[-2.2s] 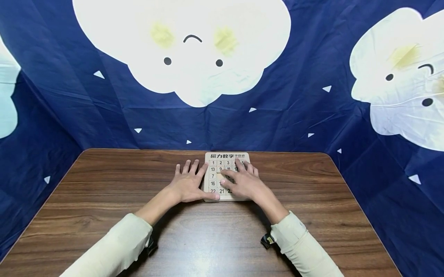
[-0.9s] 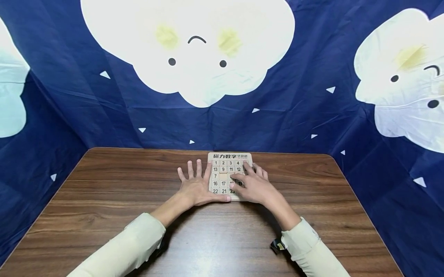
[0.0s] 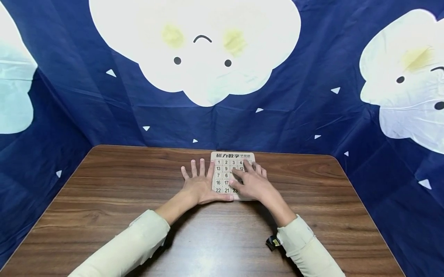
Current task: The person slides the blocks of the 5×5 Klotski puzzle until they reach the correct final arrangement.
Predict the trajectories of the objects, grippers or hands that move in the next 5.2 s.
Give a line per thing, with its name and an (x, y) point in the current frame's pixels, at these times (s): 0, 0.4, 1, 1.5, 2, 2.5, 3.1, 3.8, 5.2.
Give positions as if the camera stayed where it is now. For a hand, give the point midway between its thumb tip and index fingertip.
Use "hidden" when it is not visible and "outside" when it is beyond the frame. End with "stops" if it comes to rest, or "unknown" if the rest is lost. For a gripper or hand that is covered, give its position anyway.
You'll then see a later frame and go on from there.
right hand: (225, 176) (225, 182) (222, 177) (219, 174) (221, 174) (227, 174) (214, 173) (217, 175) (215, 179)

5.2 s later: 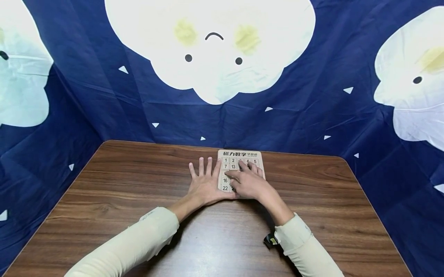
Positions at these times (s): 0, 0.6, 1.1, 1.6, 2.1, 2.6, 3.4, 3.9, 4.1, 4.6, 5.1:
right hand: (223, 177) (229, 171) (228, 178) (221, 172) (229, 172) (223, 177) (237, 172) (251, 175) (252, 175) (250, 174) (233, 180)

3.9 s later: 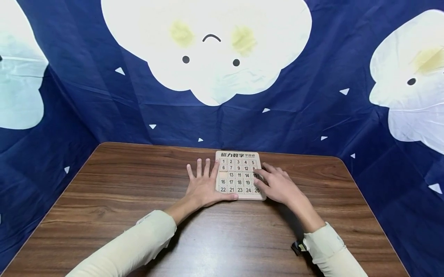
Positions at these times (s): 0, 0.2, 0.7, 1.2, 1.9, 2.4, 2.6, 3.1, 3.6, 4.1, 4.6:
right hand: (249, 176) (250, 176) (248, 175) (231, 181) (231, 180) (226, 182) (228, 179) (233, 175) (235, 180) (240, 173) (237, 173)

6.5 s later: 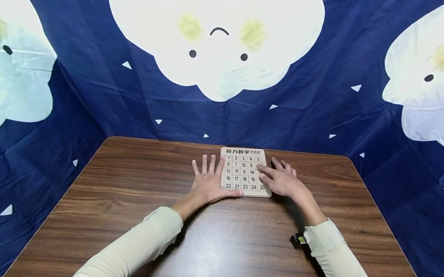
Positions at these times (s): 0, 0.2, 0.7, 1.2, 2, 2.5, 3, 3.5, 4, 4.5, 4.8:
number 9 tile: (244, 172) (244, 172) (244, 172) (244, 172) (244, 172) (244, 172) (244, 172) (250, 172) (254, 172) (252, 166) (251, 165)
right hand: (253, 170) (249, 174) (252, 175) (245, 175) (242, 172) (240, 176) (248, 170) (240, 171) (250, 176) (248, 171) (244, 173)

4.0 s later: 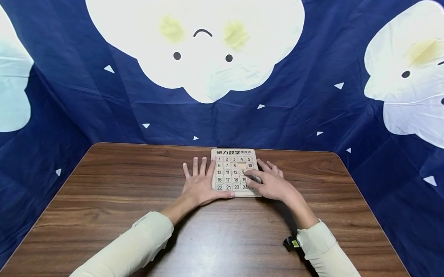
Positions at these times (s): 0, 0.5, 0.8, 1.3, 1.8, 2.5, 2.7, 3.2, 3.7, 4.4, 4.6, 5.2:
right hand: (241, 176) (238, 171) (235, 173) (233, 179) (230, 179) (236, 181) (239, 183) (239, 180) (235, 179) (221, 185) (227, 184) (226, 184)

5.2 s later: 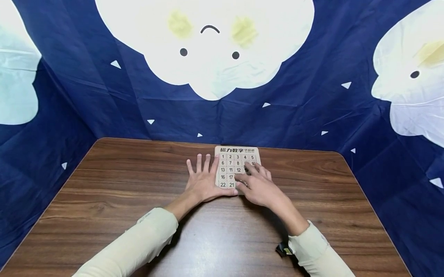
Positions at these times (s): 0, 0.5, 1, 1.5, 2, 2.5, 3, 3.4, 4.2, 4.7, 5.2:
right hand: (230, 181) (228, 182) (220, 182) (222, 182) (217, 178) (217, 181) (223, 176) (219, 176) (233, 174) (227, 175) (234, 181)

